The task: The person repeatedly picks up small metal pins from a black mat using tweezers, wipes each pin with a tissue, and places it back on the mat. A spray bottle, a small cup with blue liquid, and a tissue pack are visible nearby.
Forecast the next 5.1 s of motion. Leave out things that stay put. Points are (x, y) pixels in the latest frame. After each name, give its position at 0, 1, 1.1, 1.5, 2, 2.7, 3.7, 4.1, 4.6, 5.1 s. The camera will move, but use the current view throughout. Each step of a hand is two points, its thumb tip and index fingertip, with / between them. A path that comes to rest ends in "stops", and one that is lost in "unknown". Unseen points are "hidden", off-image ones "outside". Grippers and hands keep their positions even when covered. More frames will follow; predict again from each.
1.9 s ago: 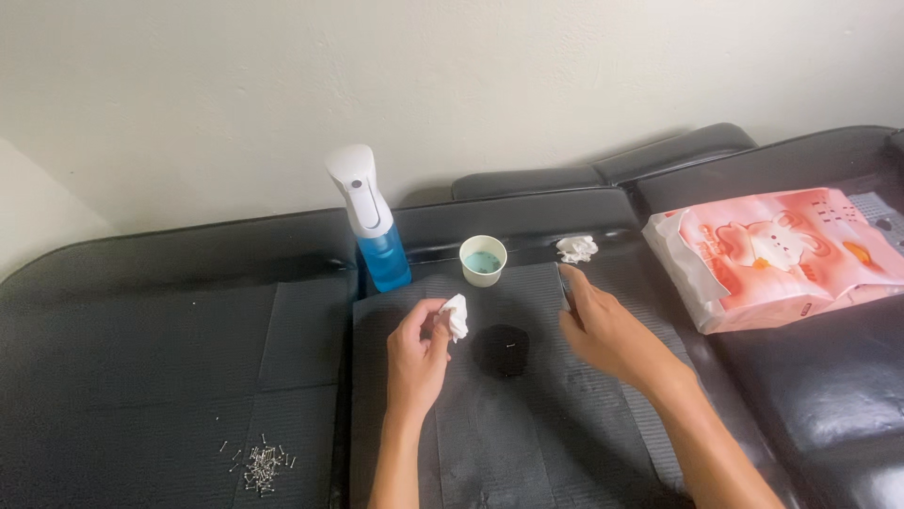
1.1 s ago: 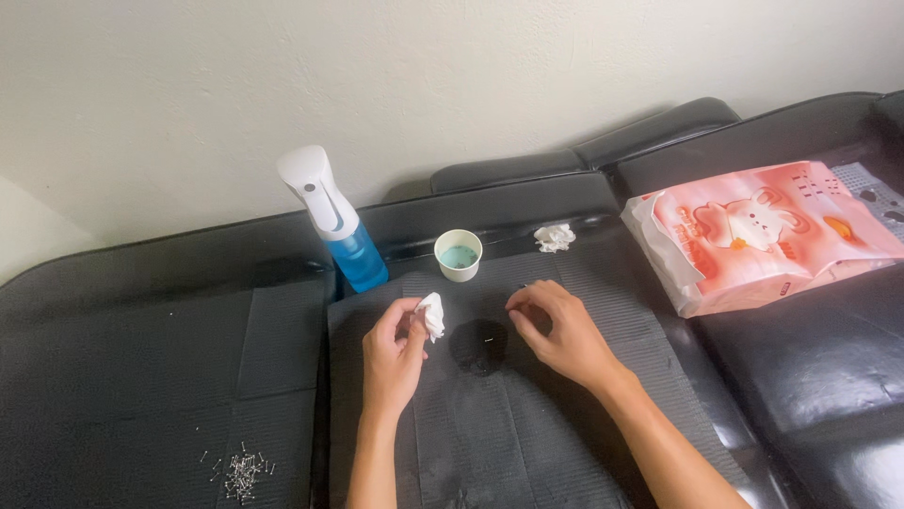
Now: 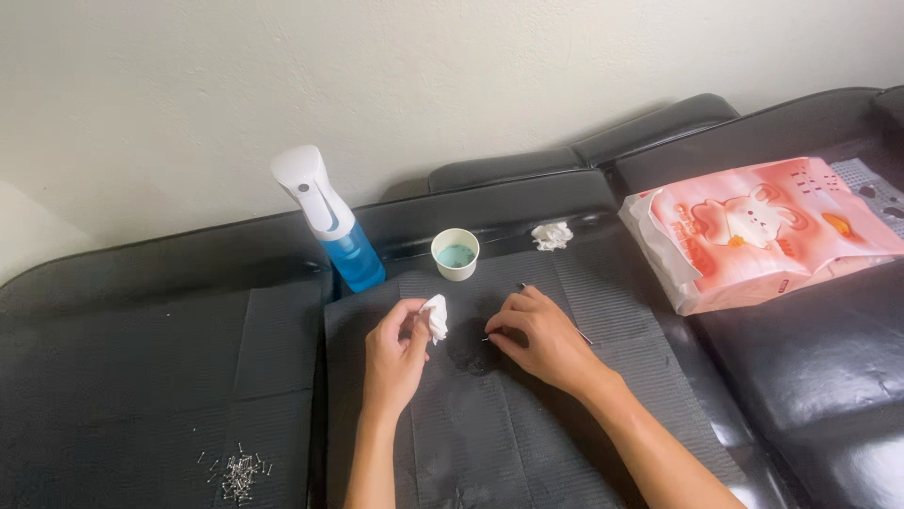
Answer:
crumpled white tissue: (435, 317) (451, 325) (451, 327) (453, 329) (456, 329) (469, 332) (474, 338) stops
left hand: (425, 315)/(433, 310) (444, 321)/(451, 318) (444, 322)/(452, 319) (447, 321)/(455, 320) (452, 322)/(459, 320) (466, 327)/(469, 324) (473, 331)/(475, 338) (471, 330)/(474, 336) (472, 326)/(476, 331) (467, 325)/(478, 338)
right hand: (494, 341)/(492, 334) (494, 344)/(495, 342) (494, 345)/(496, 343) (489, 345)/(497, 342) (497, 331)/(494, 327) (494, 324)/(492, 322) (484, 328)/(487, 334) (485, 328)/(487, 331) (483, 330)/(485, 329) (484, 331)/(475, 322)

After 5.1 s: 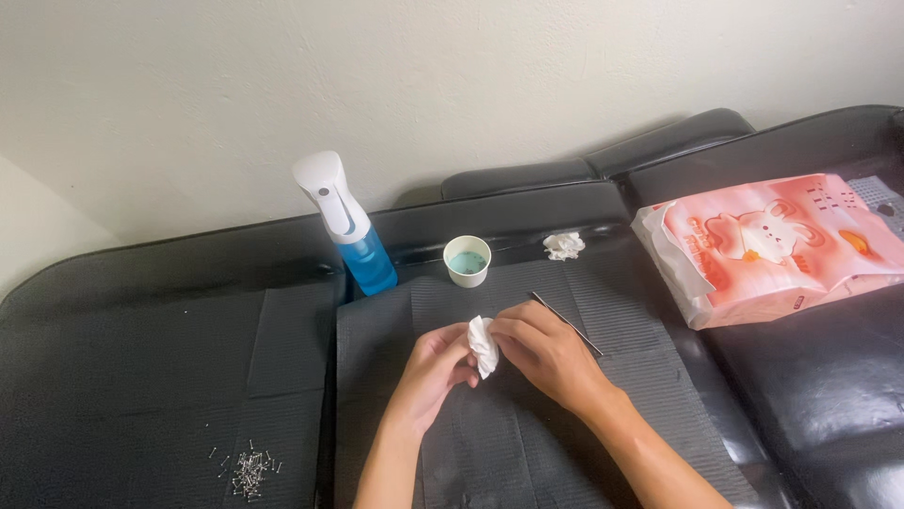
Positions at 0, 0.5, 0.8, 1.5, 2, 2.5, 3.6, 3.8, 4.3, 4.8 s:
left hand: (481, 331)/(492, 344) (490, 335)/(502, 337) (486, 337)/(496, 341) (477, 333)/(483, 326) stops
right hand: (498, 337)/(489, 327) (503, 326)/(499, 327) (499, 334)/(497, 332) (503, 328)/(503, 327) (500, 331)/(501, 328) (499, 334)/(498, 330) (501, 333)/(500, 325) (502, 337)/(498, 332) (507, 337)/(500, 333) (516, 319)/(507, 313)

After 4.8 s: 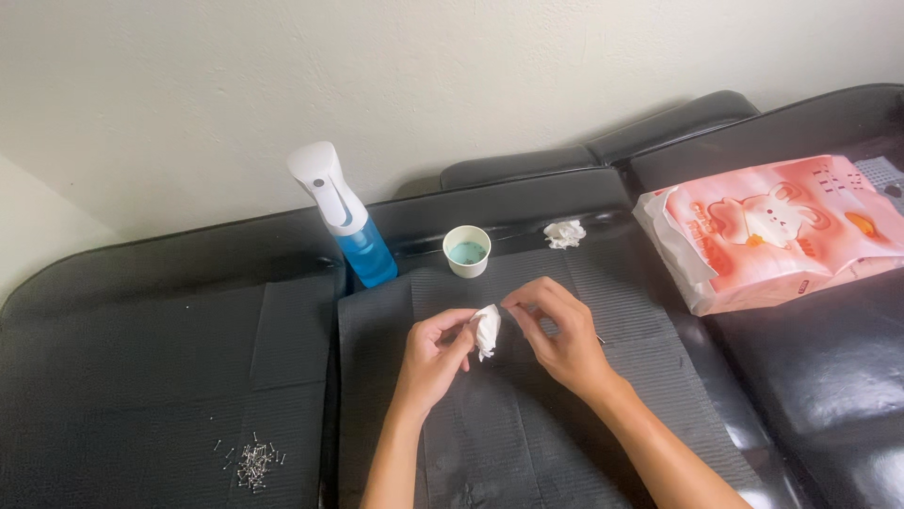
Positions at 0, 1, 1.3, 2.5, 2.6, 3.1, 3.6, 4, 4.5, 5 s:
crumpled white tissue: (486, 331) (483, 333) (486, 334) (140, 501) (143, 502) (249, 443) (431, 301) (432, 310) stops
metal tweezers: (569, 312) (569, 312) (569, 312) (569, 312) (569, 312) (569, 312) (559, 320) (556, 275) (480, 223) (485, 227)
small metal pin: (503, 307) (497, 316) (497, 320) (252, 461) (241, 457) hidden hidden hidden hidden hidden
left hand: (479, 327)/(487, 316) (478, 328)/(484, 323) (483, 328)/(488, 324) outside/(145, 491) outside/(144, 491) (234, 452)/(248, 435) (417, 299)/(428, 291) (420, 308)/(432, 304) stops
right hand: (515, 308)/(505, 303) (504, 317)/(502, 315) (502, 324)/(501, 322) (258, 455)/(265, 457) (248, 456)/(257, 457) (376, 374)/(385, 380) (553, 319)/(568, 319) (555, 270)/(556, 282) (475, 223)/(476, 224) (482, 230)/(487, 224)

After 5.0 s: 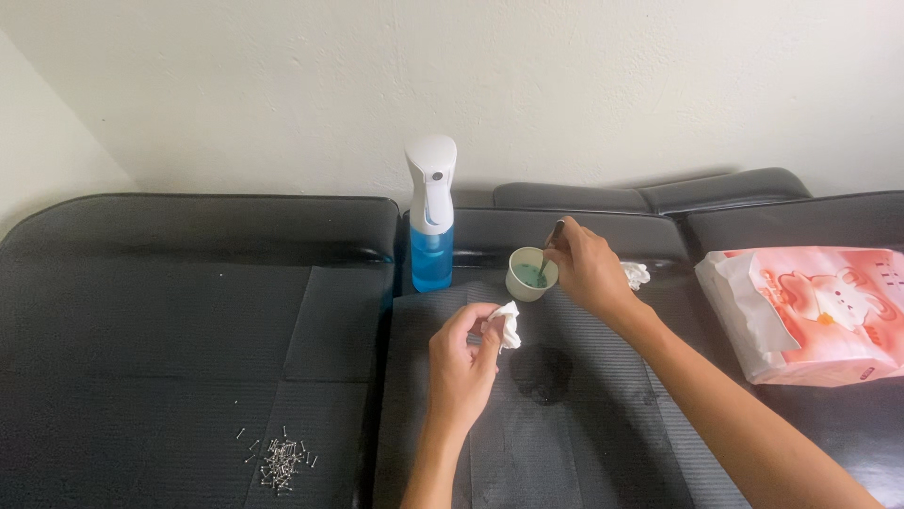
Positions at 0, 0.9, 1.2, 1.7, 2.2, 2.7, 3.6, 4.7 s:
metal tweezers: (549, 252) (547, 251) (546, 253) (569, 282) (604, 319) (607, 369) hidden (610, 365)
small metal pin: hidden hidden hidden (547, 316) (542, 372) stops
left hand: (501, 318)/(506, 317) (502, 317)/(506, 318) (499, 319)/(504, 317) (488, 321)/(496, 313) (486, 328)/(495, 317) (491, 328)/(496, 321) (492, 331)/(498, 323) (497, 334)/(502, 327)
right hand: (552, 254)/(558, 250) (550, 251)/(557, 250) (548, 254)/(561, 250) (562, 284)/(573, 280) (599, 318)/(609, 320) (608, 341)/(603, 328) (566, 361)/(560, 353) (545, 375)/(550, 375)

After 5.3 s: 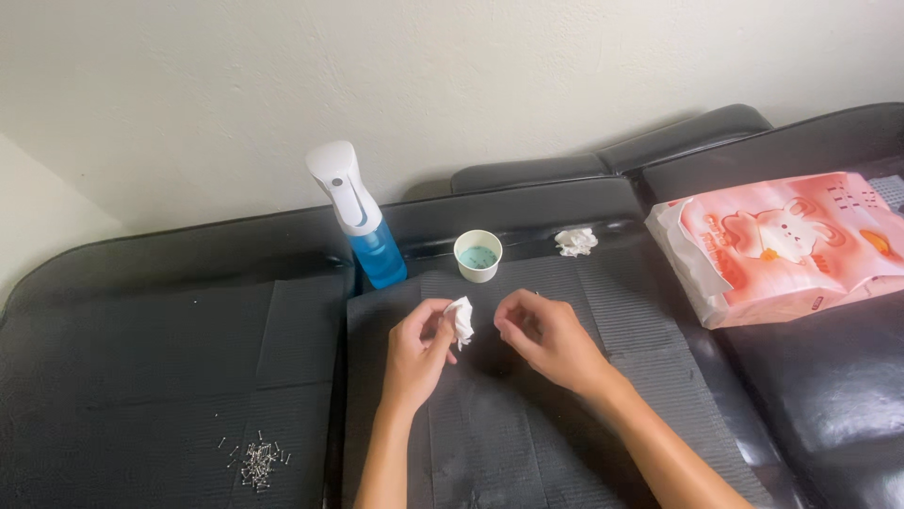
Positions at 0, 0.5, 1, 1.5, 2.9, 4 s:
crumpled white tissue: (462, 321) (488, 326) stops
left hand: (450, 314)/(461, 309) (489, 328)/(491, 317) (490, 332)/(498, 328) (485, 331)/(487, 330) (490, 333)/(490, 324) (485, 330)/(491, 321)

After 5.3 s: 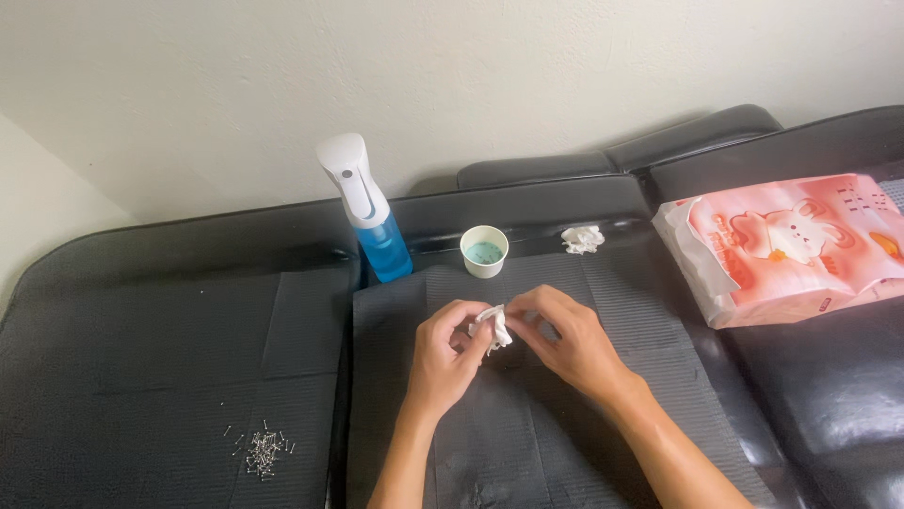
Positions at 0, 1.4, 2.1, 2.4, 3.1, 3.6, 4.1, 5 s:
right hand: (512, 325)/(506, 312) (510, 320)/(513, 316) (517, 314)/(517, 310) (520, 313)/(520, 310) (509, 319)/(512, 314) (511, 323)/(511, 319) (518, 306)/(514, 297) (510, 322)/(508, 320)

